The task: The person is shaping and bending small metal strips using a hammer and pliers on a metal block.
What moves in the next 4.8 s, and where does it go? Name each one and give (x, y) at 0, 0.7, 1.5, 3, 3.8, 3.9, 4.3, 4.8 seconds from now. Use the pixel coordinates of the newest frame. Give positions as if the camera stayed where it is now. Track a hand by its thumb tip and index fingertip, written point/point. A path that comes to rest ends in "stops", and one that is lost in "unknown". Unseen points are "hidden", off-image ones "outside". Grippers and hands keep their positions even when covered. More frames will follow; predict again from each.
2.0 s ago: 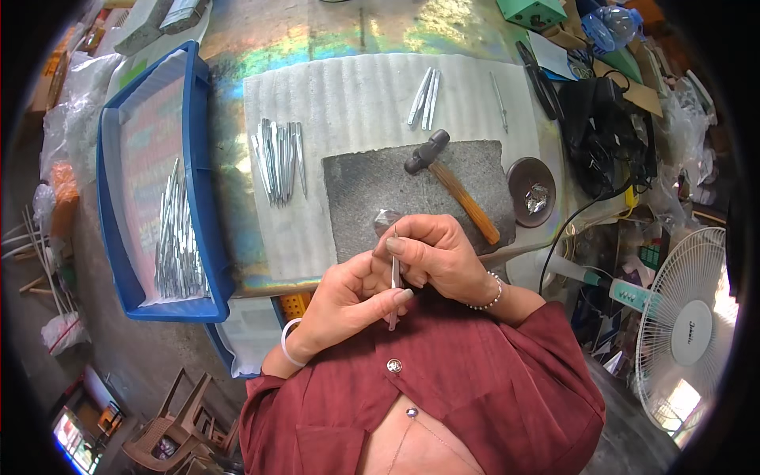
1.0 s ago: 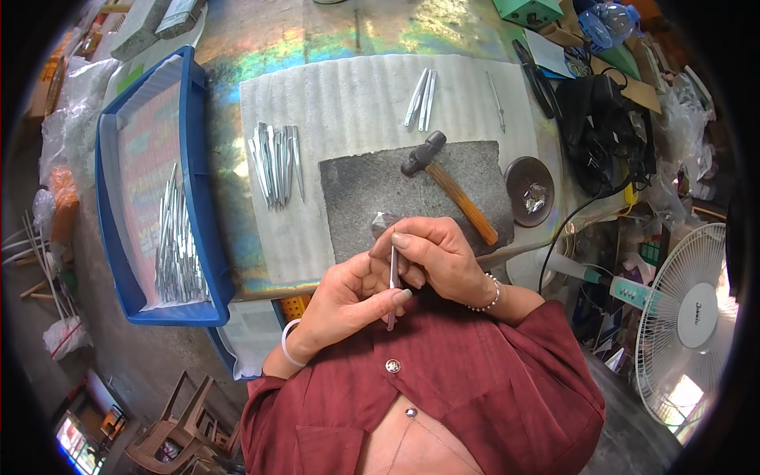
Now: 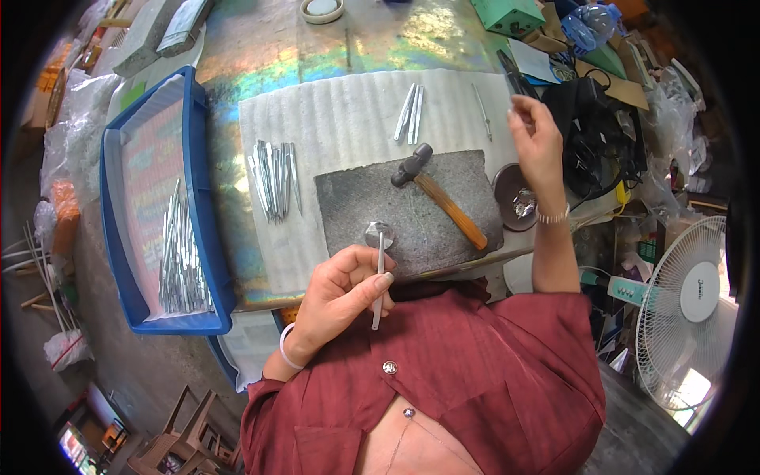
flat silver metal strip: (380, 280) (379, 264) (389, 291) (363, 310) hidden hidden hidden hidden
black pliers: (518, 81) (522, 82) (472, 269) (401, 302) (390, 313) (388, 320) (395, 306) (368, 329)
left hand: (385, 279)/(388, 269) (377, 261)/(388, 254) (387, 272)/(412, 267) (368, 290)/(384, 302) (370, 309)/(378, 315) (365, 317)/(376, 327) (353, 326)/(353, 324) (346, 324)/(361, 323)
right hand: (512, 115)/(514, 100) (514, 97)/(533, 86) (456, 283)/(446, 282) (412, 328)/(411, 294) (401, 320)/(396, 299) (399, 325)/(394, 304) (398, 321)/(397, 299) (386, 337)/(369, 307)

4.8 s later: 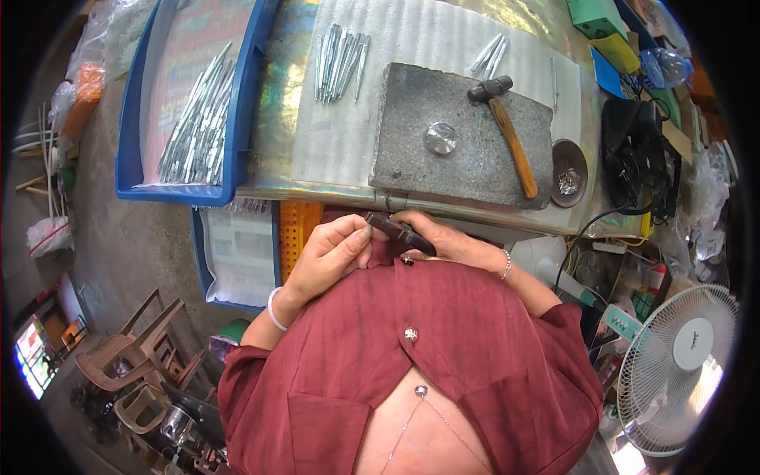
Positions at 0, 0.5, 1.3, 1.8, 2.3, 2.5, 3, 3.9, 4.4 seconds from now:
flat silver metal strip: hidden hidden (358, 239) hidden hidden hidden hidden hidden (326, 240)
black pliers: (401, 234) (398, 232) (392, 232) (384, 235) (377, 245) (376, 242) (373, 250) (368, 251) (372, 232)
left hand: (367, 232)/(383, 238) (370, 234)/(387, 244) (366, 228)/(381, 241) (362, 231)/(368, 227) (348, 245)/(360, 258) (357, 237)/(359, 231) (350, 250)/(359, 257) (350, 251)/(349, 252) (336, 234)/(343, 235)
right hand: (403, 264)/(394, 225) (406, 264)/(382, 215) (395, 260)/(386, 227) (390, 253)/(396, 237) (387, 261)/(389, 245) (387, 257)/(390, 243) (386, 264)/(390, 247) (384, 263)/(388, 249) (381, 251)/(386, 226)

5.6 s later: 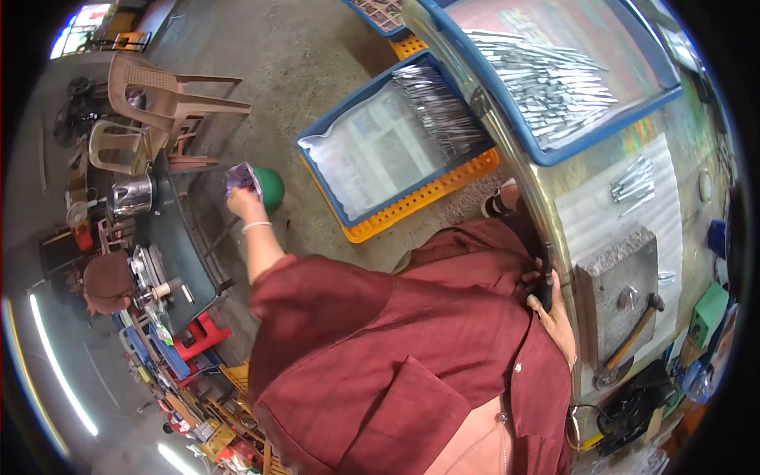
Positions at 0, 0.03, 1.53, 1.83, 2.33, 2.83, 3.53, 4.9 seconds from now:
flat silver metal strip: hidden hidden (625, 297) (625, 289) (623, 277) (637, 294) (651, 311) (642, 268)
black pliers: (547, 283) (550, 287) (658, 367) stops
ball-peen hammer with wooden handle: (633, 334) (633, 334) (635, 331) (632, 389) (613, 375) (631, 392) (650, 360) (630, 332)
left hand: (243, 176)/(249, 176) (256, 167)/(262, 166) (626, 312)/(622, 298) (622, 305)/(621, 294) (616, 296)/(621, 281) (630, 309)/(628, 310) (645, 312)/(645, 318) (634, 295)/(636, 294)
right hand: (531, 303)/(544, 272) (533, 303)/(547, 273) (627, 329)/(645, 329) (629, 385)/(637, 385) (608, 377)/(611, 379) (624, 386)/(625, 387) (644, 348)/(640, 348) (616, 325)/(641, 315)

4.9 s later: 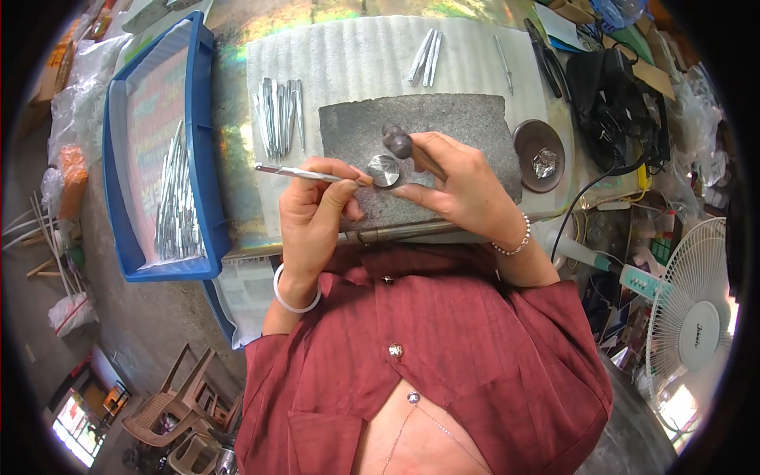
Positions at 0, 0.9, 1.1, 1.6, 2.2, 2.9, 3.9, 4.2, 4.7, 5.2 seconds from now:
flat silver metal strip: (306, 175) (325, 177) (327, 177) (330, 175) (358, 181) (390, 189) (318, 165) (291, 157) (281, 152) (309, 153)
ball-peen hammer with wooden handle: (425, 164) (443, 169) (442, 171) (447, 171) (412, 214) (481, 213) (468, 235) (509, 142) (459, 144) (459, 144)
left hand: (347, 180)/(349, 174) (363, 178)/(367, 172) (365, 176)/(369, 171) (365, 176)/(370, 172) (390, 203)/(393, 184) (381, 182)/(388, 175) (374, 185)/(389, 176) (332, 169)/(347, 170) (322, 166)/(309, 127) (313, 149)/(335, 160)
right hand: (405, 191)/(403, 143) (432, 187)/(423, 150) (432, 185)/(423, 148) (440, 190)/(434, 142) (414, 216)/(393, 205) (489, 237)/(469, 173) (501, 252)/(469, 195) (510, 181)/(502, 120) (494, 114)/(497, 91) (515, 56)/(516, 47)

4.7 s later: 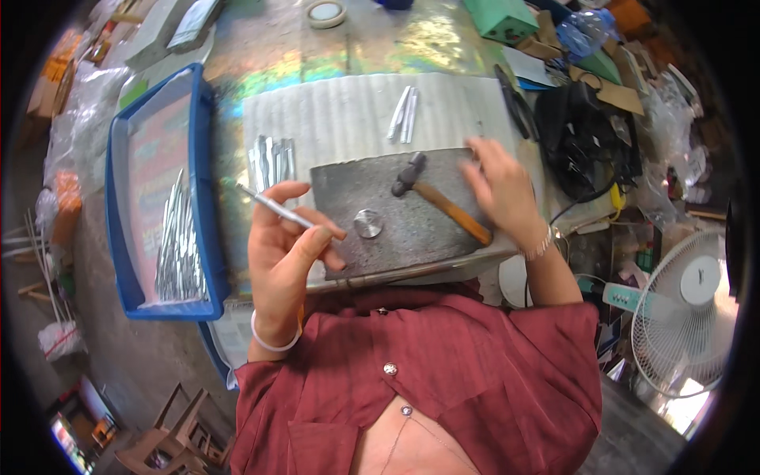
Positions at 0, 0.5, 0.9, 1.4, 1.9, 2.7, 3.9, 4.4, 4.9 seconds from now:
flat silver metal strip: (285, 213) (308, 214) (329, 219) (337, 234) (369, 249) (375, 252) (381, 259) (386, 258) (334, 224)
silver metal strip with needle tip: (484, 115) (490, 113) (491, 177) (415, 251) (389, 242) (382, 241) (390, 260) (393, 257) (490, 116)
left hand: (320, 226)/(307, 191) (312, 211)/(330, 220) (337, 220)/(348, 214) (345, 235)/(349, 226) (379, 268)/(380, 255) (373, 262)/(371, 252) (386, 239)/(388, 244) (393, 239)/(393, 242) (327, 223)/(331, 216)
right hand: (467, 166)/(470, 144) (488, 104)/(489, 95) (495, 146)/(485, 148) (412, 226)/(406, 228) (388, 215)/(384, 215) (379, 249)/(378, 239) (381, 203)/(390, 219) (389, 201)/(395, 218) (482, 82)/(484, 89)

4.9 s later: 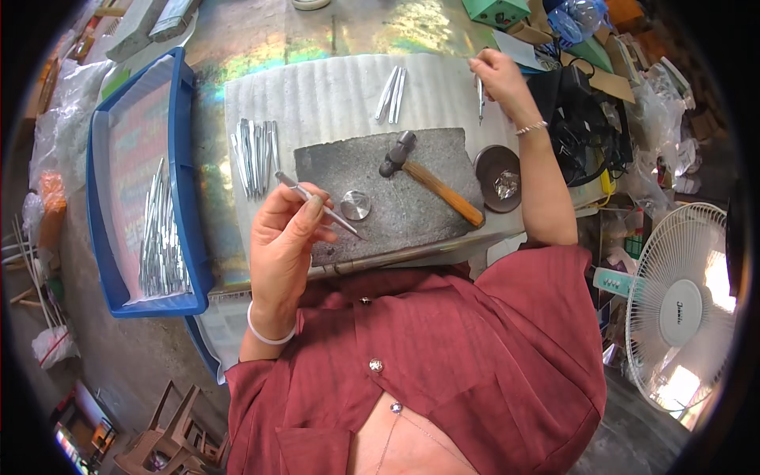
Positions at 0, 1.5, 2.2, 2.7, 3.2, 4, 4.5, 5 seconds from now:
flat silver metal strip: (318, 204) (345, 258) (348, 252) (350, 252) (351, 248) (354, 245) (356, 246) (359, 250)
left hand: (311, 204)/(314, 196) (347, 260)/(349, 255) (349, 257)/(354, 249) (356, 260)/(360, 232) (356, 257)/(360, 236) (359, 255)/(363, 233) (362, 254)/(364, 235) (362, 255)/(355, 250)
right hand: (472, 60)/(473, 68) (343, 224)/(336, 231) (354, 211)/(336, 228) (352, 211)/(337, 227) (354, 209)/(339, 225) (356, 207)/(339, 223) (358, 206)/(342, 224) (440, 122)/(434, 109)

